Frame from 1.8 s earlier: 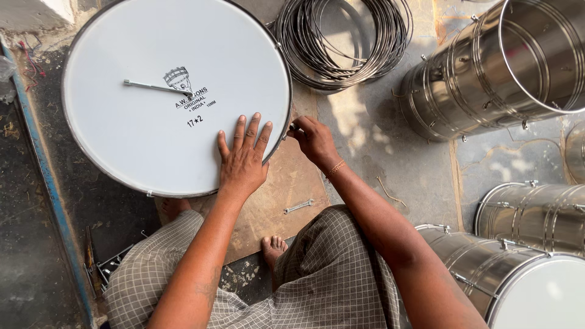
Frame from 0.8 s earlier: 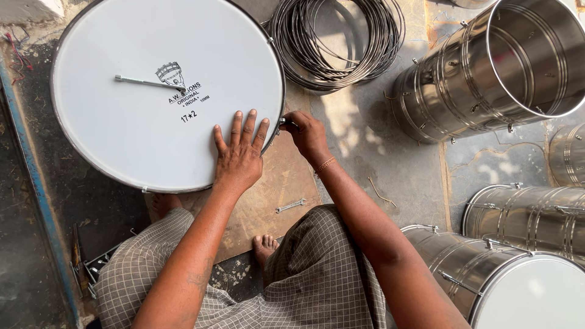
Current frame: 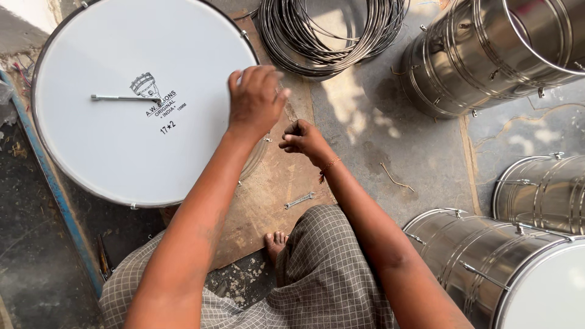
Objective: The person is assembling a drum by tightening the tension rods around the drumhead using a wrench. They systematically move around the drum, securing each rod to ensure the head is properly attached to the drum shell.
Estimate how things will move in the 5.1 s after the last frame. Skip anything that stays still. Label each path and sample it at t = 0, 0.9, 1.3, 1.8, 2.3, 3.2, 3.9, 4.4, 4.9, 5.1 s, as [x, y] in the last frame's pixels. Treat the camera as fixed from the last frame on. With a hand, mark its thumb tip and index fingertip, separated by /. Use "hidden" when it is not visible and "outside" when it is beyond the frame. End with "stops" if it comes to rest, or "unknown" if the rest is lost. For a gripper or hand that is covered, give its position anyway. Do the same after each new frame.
steel drum with white drumhead: [148, 101] [167, 85] [166, 83] [166, 88] [166, 86] [168, 91] [169, 89] [169, 92] [170, 98] [165, 96]
left hand: [288, 93]/[278, 76] [306, 114]/[290, 99] [307, 112]/[289, 101] [307, 114]/[289, 101] [309, 110]/[289, 101] [308, 114]/[290, 104] [308, 115]/[290, 103] stops
right hand: [286, 136]/[288, 134] [270, 131]/[275, 128] [271, 132]/[276, 128] [273, 128]/[275, 125] [281, 128]/[288, 119] [270, 137]/[276, 126] [276, 125]/[277, 127] [281, 127]/[279, 129] [278, 127]/[276, 127] [275, 127]/[279, 127]

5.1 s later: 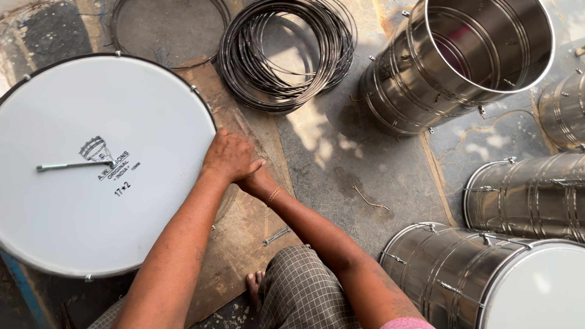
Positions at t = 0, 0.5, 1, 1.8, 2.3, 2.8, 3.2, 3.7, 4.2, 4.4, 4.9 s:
steel drum with white drumhead: [105, 165] [104, 173] [87, 183] stops
hooked metal tension rod: [75, 165] [75, 165] [65, 163] [107, 222] [97, 232] [97, 233] [110, 232] [114, 232] [120, 231] [116, 232] [115, 229]
left hand: [263, 164]/[242, 155] [258, 155]/[244, 138] [76, 236]/[74, 230] [103, 213]/[113, 211] [85, 225]/[89, 220] [85, 232]/[94, 229] [92, 229]/[100, 224] [96, 227]/[108, 221] [100, 227]/[112, 220] [96, 226]/[110, 219] [99, 222]/[112, 215]
right hand: [232, 174]/[236, 173] [248, 185]/[244, 169] [89, 159]/[82, 153] [137, 237]/[133, 224] [141, 238]/[128, 229] [143, 246]/[142, 228] [150, 244]/[155, 225] [151, 248]/[151, 233] [154, 252]/[161, 232] stops

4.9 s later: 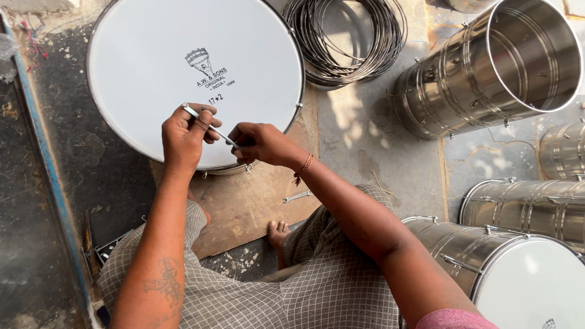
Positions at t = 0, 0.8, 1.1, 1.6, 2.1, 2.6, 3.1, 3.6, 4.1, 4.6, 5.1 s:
steel drum with white drumhead: [196, 75] [196, 75] [196, 75] [196, 75] [194, 78] [198, 69] [180, 66] stops
hooked metal tension rod: [210, 126] [209, 127] [212, 127] [195, 128] [286, 111] [295, 92] [266, 107] [291, 101] [290, 111] [284, 112] [281, 109]
left hand: [211, 111]/[214, 113] [210, 111]/[212, 113] [208, 111]/[210, 112] [191, 110]/[194, 113] [131, 123]/[93, 114] [149, 132]/[147, 139] [258, 136]/[261, 144] [260, 118]/[253, 120] [256, 108]/[247, 113] stops
right hand: [233, 156]/[238, 145] [236, 157]/[239, 144] [236, 158]/[244, 139] [239, 155]/[246, 141] [286, 131]/[288, 135] [289, 104]/[291, 103] [256, 119]/[258, 121] [306, 79]/[311, 86] [296, 106]/[304, 105] [288, 109]/[294, 105] [282, 112]/[289, 106]

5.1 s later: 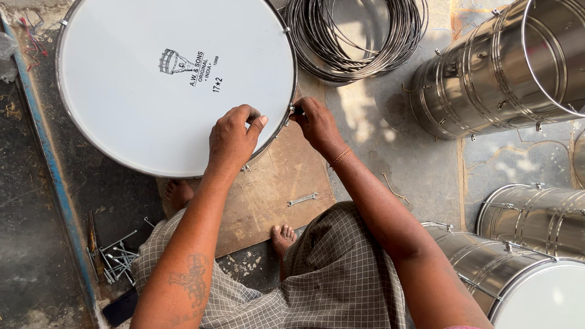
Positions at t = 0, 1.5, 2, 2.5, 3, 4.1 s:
steel drum with white drumhead: [176, 75] [195, 58] [200, 61] [199, 60] [194, 62] [190, 67]
left hand: [266, 117]/[256, 122] [299, 113]/[292, 113] [300, 117]/[294, 113] [301, 112]/[293, 111] [302, 114]/[292, 110] [303, 109]/[290, 110]
right hand: [291, 116]/[298, 110] [282, 129]/[289, 118] [285, 123]/[291, 112] [284, 124]/[289, 114] [285, 120]/[294, 104] [284, 122]/[290, 118]

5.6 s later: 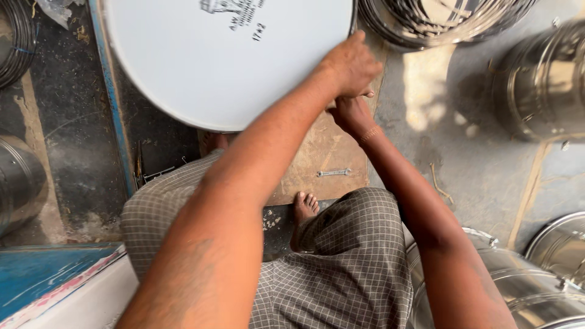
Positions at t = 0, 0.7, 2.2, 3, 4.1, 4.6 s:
steel drum with white drumhead: [230, 41] [218, 63] [218, 63] [220, 7] [175, 23] [175, 23]
hooked metal tension rod: hidden hidden hidden [127, 41] [167, 24] [160, 41]
hooked metal tension rod: hidden hidden hidden [148, 67] [211, 72] [223, 85]
left hand: [367, 96]/[362, 73] [110, 138]/[106, 139] [177, 178]/[176, 175] [144, 35]/[142, 42] [206, 40]/[221, 44] [230, 81]/[232, 85]
right hand: [332, 109]/[336, 93] [359, 198]/[365, 187] [397, 211]/[401, 206] [327, 84]/[334, 91] [251, 106]/[251, 97] [247, 122]/[264, 108]

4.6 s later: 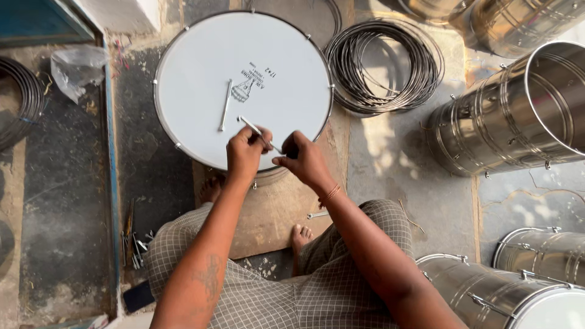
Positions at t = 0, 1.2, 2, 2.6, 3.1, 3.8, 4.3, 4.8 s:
hooked metal tension rod: [261, 135] [267, 136] [272, 139] [268, 139] [268, 139] [266, 139] [288, 162] [321, 150]
left hand: [270, 132]/[269, 135] [279, 136]/[273, 139] [282, 140]/[276, 140] [278, 138]/[273, 140] [279, 139]/[274, 142] [278, 139]/[272, 141] [293, 167]/[294, 165] [291, 131]/[285, 131]
right hand: [277, 161]/[288, 150] [275, 160]/[278, 153] [274, 172]/[282, 156] [273, 167]/[278, 160] [270, 175]/[283, 163] [273, 175]/[287, 163] [289, 146]/[287, 144] [328, 143]/[334, 137]

